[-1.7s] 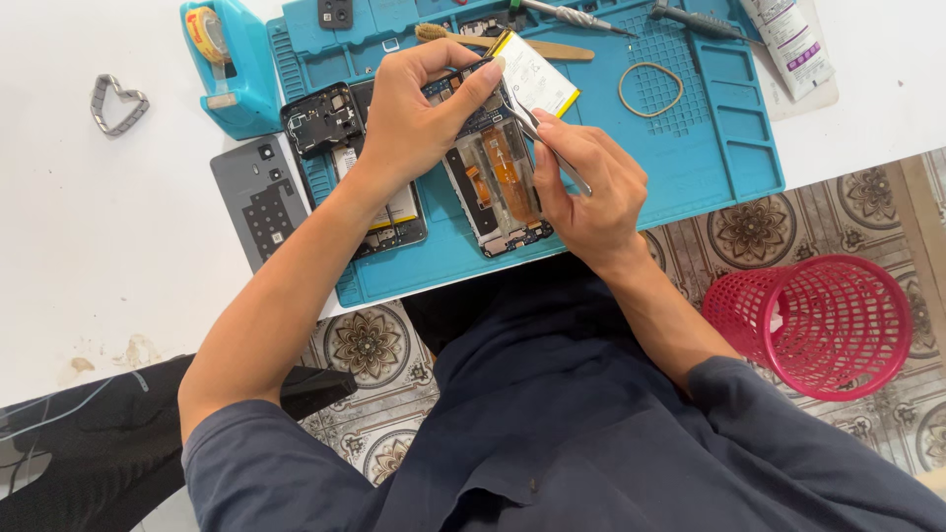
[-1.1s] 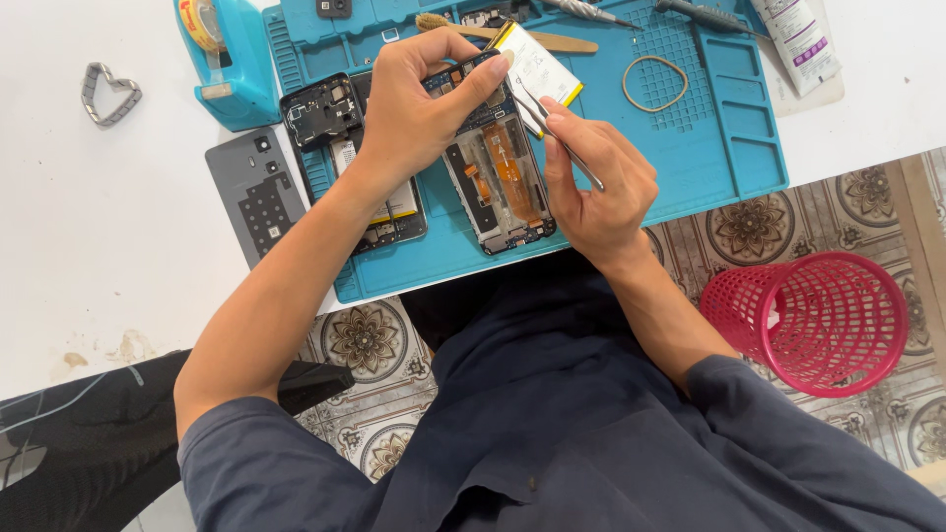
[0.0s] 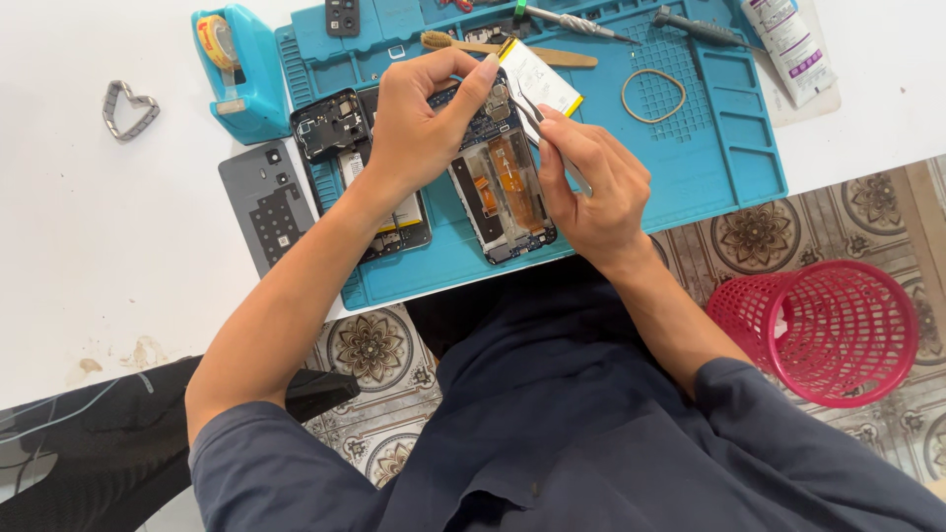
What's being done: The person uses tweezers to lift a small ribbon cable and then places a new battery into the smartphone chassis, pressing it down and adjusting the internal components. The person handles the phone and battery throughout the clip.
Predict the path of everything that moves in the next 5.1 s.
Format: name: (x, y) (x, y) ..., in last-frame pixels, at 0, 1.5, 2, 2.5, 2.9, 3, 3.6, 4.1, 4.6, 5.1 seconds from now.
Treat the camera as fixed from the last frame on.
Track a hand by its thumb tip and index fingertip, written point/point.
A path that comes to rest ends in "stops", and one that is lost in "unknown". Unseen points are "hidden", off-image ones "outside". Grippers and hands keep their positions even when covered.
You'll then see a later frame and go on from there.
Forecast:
curved metal tweezers: (548, 139) (559, 137) (581, 139) (615, 88) (625, 107) (628, 113) (610, 121) (595, 135) (578, 144) (590, 154)
left hand: (490, 69)/(494, 88) (498, 81)/(501, 84) (500, 80)/(505, 83) (501, 81)/(504, 71) (510, 90)/(505, 79) (507, 97)/(499, 83) (519, 127)/(507, 82) (513, 97)/(502, 84) (519, 97)/(501, 92) (523, 102)/(499, 90)
right hand: (543, 138)/(548, 123) (554, 137)/(559, 114) (576, 137)/(581, 115) (616, 93)/(622, 68) (623, 107)/(631, 88) (629, 113)/(634, 97) (617, 122)/(617, 109) (599, 132)/(600, 113) (575, 137)/(577, 126) (595, 146)/(594, 140)

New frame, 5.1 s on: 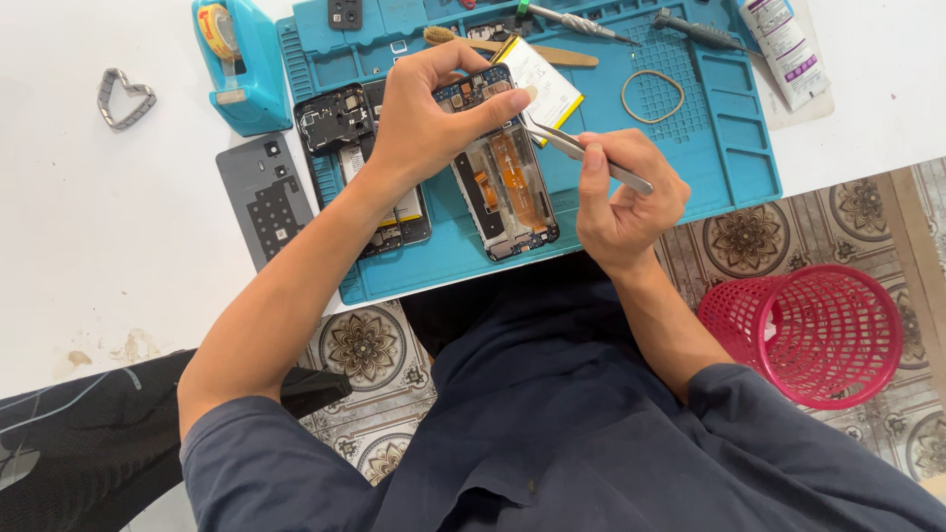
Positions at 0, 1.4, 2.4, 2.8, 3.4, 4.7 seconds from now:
curved metal tweezers: (588, 154) (571, 153) (563, 154) (551, 157) (548, 156) (560, 158)
left hand: (523, 100)/(500, 88) (508, 86)/(498, 87) stops
right hand: (594, 146)/(592, 139) (570, 143)/(570, 133) (561, 144)/(563, 136) (548, 151)/(550, 139) (545, 153)/(547, 141) (541, 137)/(539, 110)

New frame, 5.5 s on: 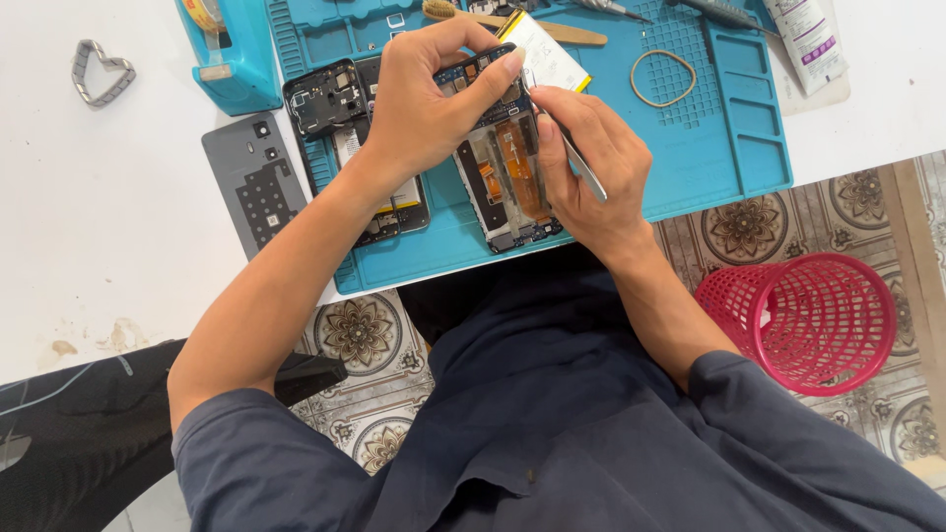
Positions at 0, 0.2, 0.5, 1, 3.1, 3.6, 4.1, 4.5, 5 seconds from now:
curved metal tweezers: (565, 139) (562, 132) (568, 130) (614, 102) (635, 90) stops
open phone chassis with orange ribbon cables: (498, 151) (498, 151) (499, 151) (499, 153) (528, 130) (468, 96) (477, 101) (504, 98) (528, 142)
left hand: (512, 60)/(507, 66) (507, 53)/(514, 58) (496, 45)/(505, 59) (506, 76)/(510, 60) (488, 84)/(494, 41) (456, 22)/outside (476, 34)/outside (497, 36)/outside (484, 147)/(500, 35)
right hand: (541, 114)/(540, 90) (544, 111)/(541, 89) (541, 106)/(536, 85) (592, 87)/(597, 58) unknown

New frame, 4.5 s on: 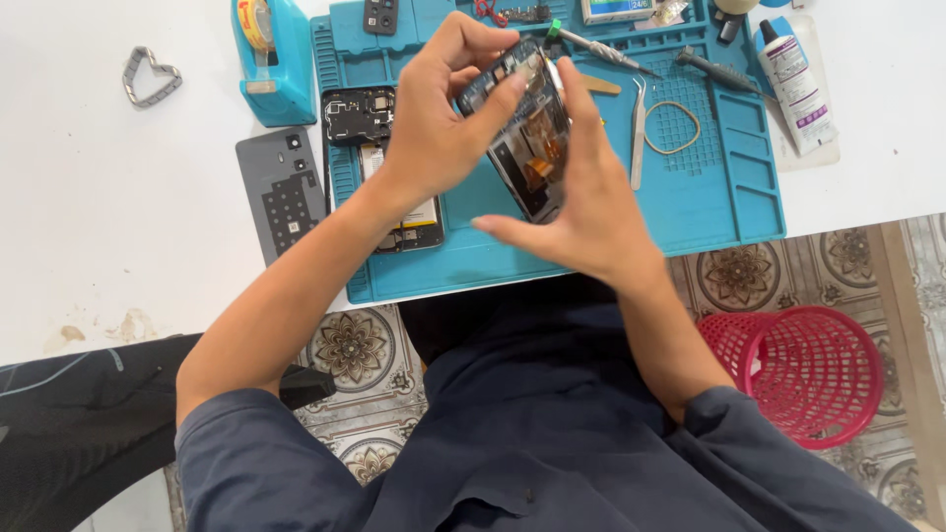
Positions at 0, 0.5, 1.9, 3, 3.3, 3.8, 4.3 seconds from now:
open phone chassis with orange ribbon cables: (522, 133) (541, 174) (541, 220) (541, 217) (524, 199) (527, 200) (536, 199)
left hand: (520, 77)/(514, 44) (502, 175)/(525, 76) (499, 175)/(487, 165) (493, 181)/(493, 165) (456, 116)/(463, 65) (465, 102)/(453, 72) (438, 77)/(412, 39)
right hand: (484, 217)/(573, 69) (532, 225)/(566, 108) (552, 268)/(542, 151) (562, 269)/(515, 182) (529, 241)/(485, 169) (515, 248)/(478, 182) (543, 150)/(531, 134)

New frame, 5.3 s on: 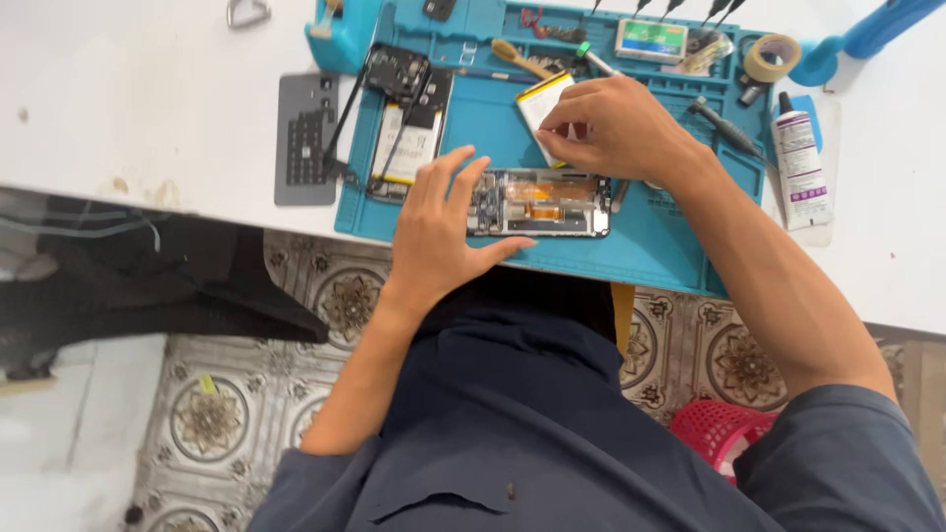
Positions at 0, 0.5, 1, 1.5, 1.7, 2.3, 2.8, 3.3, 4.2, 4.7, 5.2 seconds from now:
open phone chassis with orange ribbon cables: (535, 204) (533, 205) (537, 208) (533, 207) (536, 208) (533, 206) (533, 205) (542, 203) (528, 182) stops
white battery with yellow edges: (553, 115) (553, 115) (553, 115) (553, 115) (553, 115) (553, 115) (553, 115) (548, 112) (567, 82) (554, 102) (556, 99)
left hand: (529, 242)/(484, 167) (515, 241)/(473, 210) (524, 231)/(490, 200) (514, 230)/(497, 198) (512, 228)/(496, 199) (512, 227)/(493, 197) (515, 226)/(497, 196) (526, 229)/(505, 190) (529, 220)/(503, 165) (508, 212)/(498, 194) (514, 227)/(504, 191)
right hand: (543, 143)/(550, 139) (531, 197)/(507, 188) (539, 207)/(510, 200) (564, 112)/(537, 110) (579, 89)/(560, 91) (559, 108)/(540, 101) (561, 108)/(580, 73) (541, 154)/(569, 66) (570, 73)/(567, 63) (543, 93)/(545, 83) (546, 89)/(544, 78)

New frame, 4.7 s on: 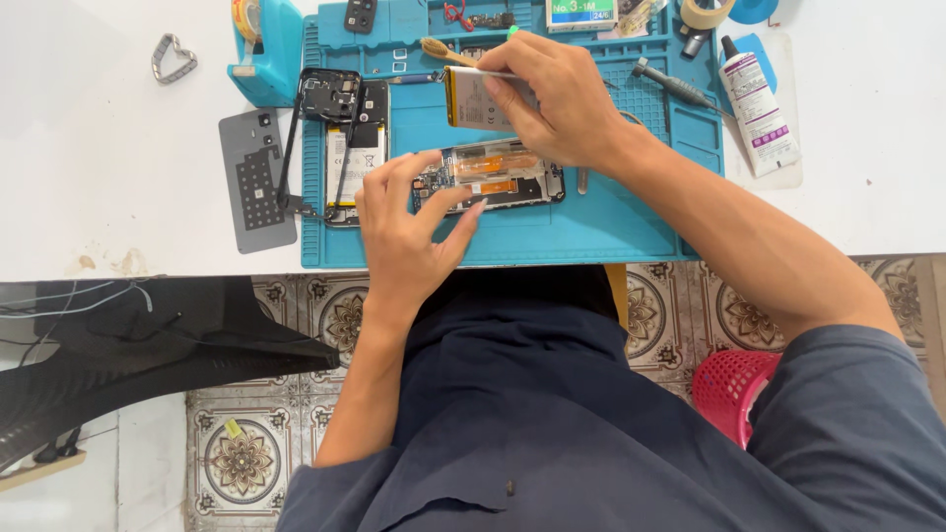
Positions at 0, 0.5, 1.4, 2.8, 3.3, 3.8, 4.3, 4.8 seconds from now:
white battery with yellow edges: (489, 99) (490, 96) (488, 96) (499, 179) (511, 208) (510, 202) stops
left hand: (479, 210)/(465, 193) (489, 224)/(471, 189) (474, 223)/(451, 192) (496, 213)/(464, 148) (486, 220)/(484, 202) stops
right hand: (489, 83)/(488, 73) (491, 79)/(487, 67) (491, 79)/(487, 68) (489, 164)/(488, 160) (502, 169)/(507, 147) (519, 161)/(508, 143) (527, 157)/(527, 153) (493, 161)/(499, 146)

